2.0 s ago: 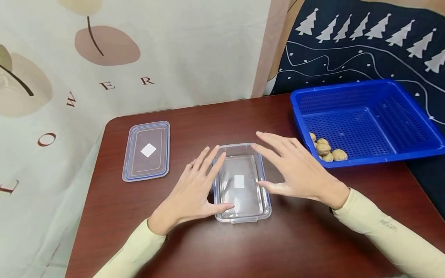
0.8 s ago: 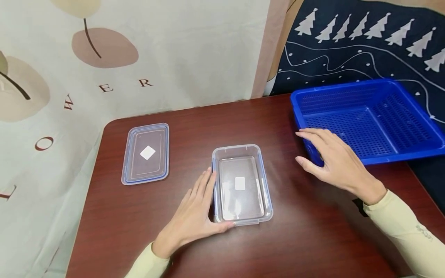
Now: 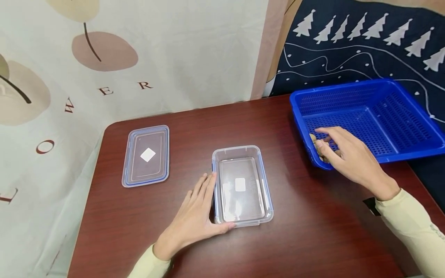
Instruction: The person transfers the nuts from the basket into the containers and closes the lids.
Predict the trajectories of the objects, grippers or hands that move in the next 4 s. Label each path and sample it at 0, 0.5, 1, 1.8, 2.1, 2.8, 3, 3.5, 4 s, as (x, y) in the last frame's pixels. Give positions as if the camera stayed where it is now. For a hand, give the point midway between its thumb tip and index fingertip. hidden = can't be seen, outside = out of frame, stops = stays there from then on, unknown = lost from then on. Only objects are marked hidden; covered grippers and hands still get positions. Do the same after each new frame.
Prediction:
walnut: (324, 149) (324, 149) (323, 149) (324, 136) (325, 135) (302, 136) (293, 140) (270, 149) (254, 161)
right hand: (310, 138) (313, 143) (317, 150) (319, 138) (319, 136) (298, 138) (290, 142) (267, 153) (249, 163)

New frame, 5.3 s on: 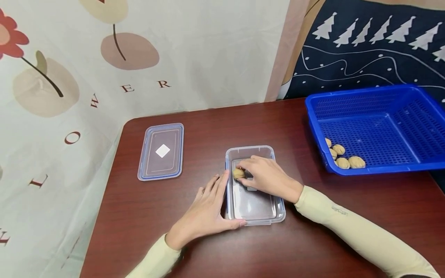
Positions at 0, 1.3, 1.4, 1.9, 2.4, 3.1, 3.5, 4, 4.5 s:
right hand: (234, 177) (248, 169) (251, 168) (270, 160) (286, 154) (301, 145) (309, 140) (317, 136) (323, 134)

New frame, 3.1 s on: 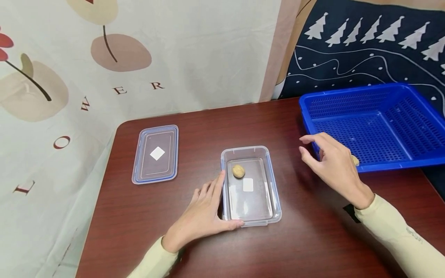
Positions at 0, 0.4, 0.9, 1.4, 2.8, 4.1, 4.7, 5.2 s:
walnut: (322, 142) (322, 142) (322, 142) (322, 142) (321, 140) (326, 128) (312, 135) (291, 147)
right hand: (296, 145) (304, 140) (311, 135) (317, 134) (313, 139) (321, 129) (305, 135) (285, 149)

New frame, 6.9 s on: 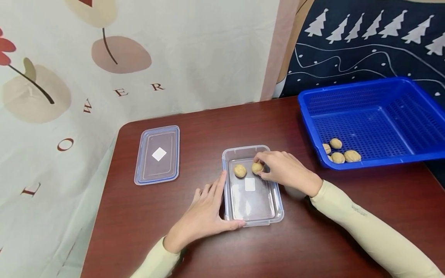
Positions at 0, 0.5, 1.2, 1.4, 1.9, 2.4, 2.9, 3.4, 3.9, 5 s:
walnut: (326, 148) (326, 148) (326, 148) hidden hidden hidden (326, 147) (326, 146) (329, 139) (322, 133)
right hand: (251, 170) (252, 170) (279, 150) (293, 142) (317, 133) (318, 142) (319, 147) (317, 147) (321, 140) (317, 135)

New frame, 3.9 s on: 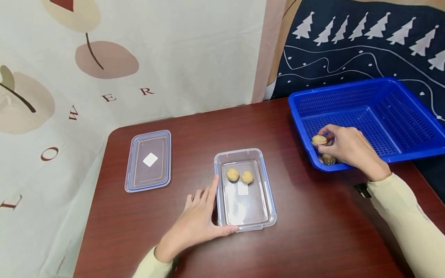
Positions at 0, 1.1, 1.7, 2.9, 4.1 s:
walnut: (319, 141) (312, 135) (287, 148) (255, 180) (252, 186)
right hand: (312, 141) (306, 137) (283, 151) (250, 182) (247, 187)

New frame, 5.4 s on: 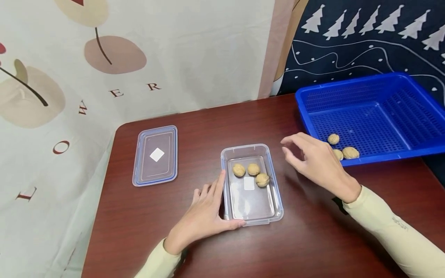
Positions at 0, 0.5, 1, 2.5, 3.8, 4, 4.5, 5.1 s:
walnut: (334, 139) hidden hidden (332, 139) (329, 132) (329, 130) (324, 124) (308, 132)
right hand: (279, 148) (300, 135) (316, 122) (326, 136) (323, 131) (325, 131) (320, 126) (304, 134)

